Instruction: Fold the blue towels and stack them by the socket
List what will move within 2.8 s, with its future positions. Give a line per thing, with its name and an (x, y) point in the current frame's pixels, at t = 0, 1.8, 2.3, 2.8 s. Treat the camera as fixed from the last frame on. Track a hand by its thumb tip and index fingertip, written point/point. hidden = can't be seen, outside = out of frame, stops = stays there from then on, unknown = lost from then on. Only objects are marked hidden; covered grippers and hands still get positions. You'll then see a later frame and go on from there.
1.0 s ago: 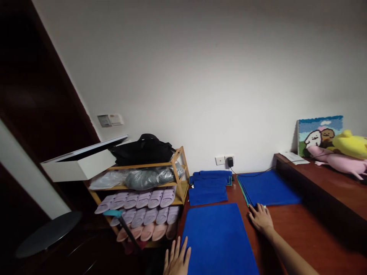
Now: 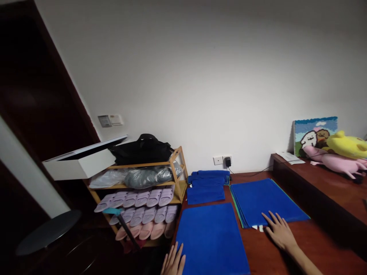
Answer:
square folded blue towel: (211, 238) (208, 238) (237, 262) (271, 188)
stack of blue and green towels: (264, 202) (285, 234) stops
left hand: (180, 259)/(183, 244) (163, 270)/(171, 261) (184, 230)/(190, 225) (239, 171)/(240, 171)
right hand: (266, 227)/(263, 214) (251, 262)/(239, 253) (307, 234)/(287, 218) (312, 166)/(306, 163)

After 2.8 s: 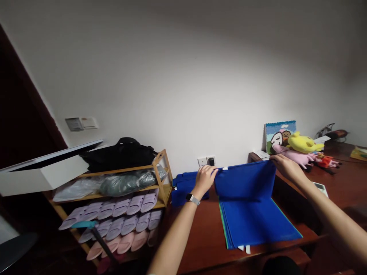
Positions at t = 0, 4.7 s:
left hand: (217, 169)/(218, 169) (193, 245)/(194, 237)

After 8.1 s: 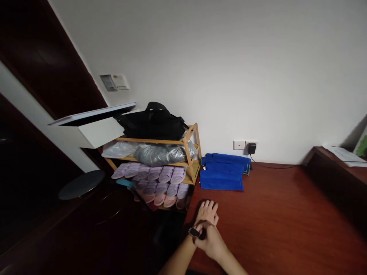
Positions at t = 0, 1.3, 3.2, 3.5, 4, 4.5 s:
long blue towel: (221, 178) (221, 182) (268, 251) (263, 249) (261, 246) (311, 259)
left hand: (215, 215)/(220, 206) (216, 214)/(219, 205) (197, 228)/(198, 229) (209, 207)/(212, 200) (207, 203)/(211, 202) (199, 177)/(201, 177)
right hand: (197, 241)/(197, 236) (237, 199)/(233, 192) outside (321, 249)/(316, 240) (318, 237)/(316, 237) outside

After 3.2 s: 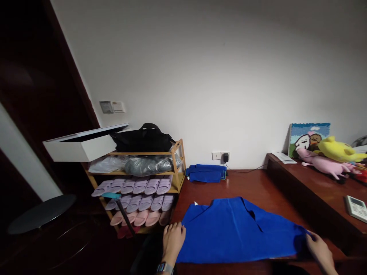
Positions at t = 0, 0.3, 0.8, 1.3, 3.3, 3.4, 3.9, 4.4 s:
long blue towel: (236, 231) (233, 231) (231, 228) (250, 213) (237, 224) (238, 220) (237, 216) (237, 216)
left hand: (181, 224)/(183, 227) (192, 208)/(194, 203) (190, 203)/(193, 203) (183, 178)/(185, 178) unknown
right hand: (307, 233)/(306, 232) (269, 221)/(267, 217) (267, 213)/(267, 214) (296, 191)/(297, 190) (309, 237)/(306, 240) (301, 226)/(297, 227) (274, 206)/(273, 200) (272, 205)/(272, 198)

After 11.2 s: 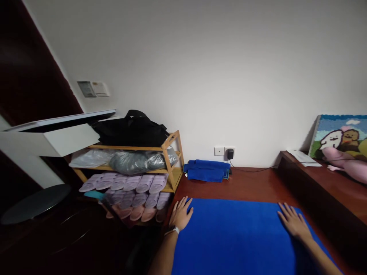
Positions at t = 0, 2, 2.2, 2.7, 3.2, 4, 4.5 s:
right hand: (279, 215)/(278, 205) (293, 216)/(291, 209) (275, 211)/(276, 202) (230, 219)/(230, 207) (290, 222)/(289, 212) (221, 231)/(222, 216) (255, 212)/(256, 201)

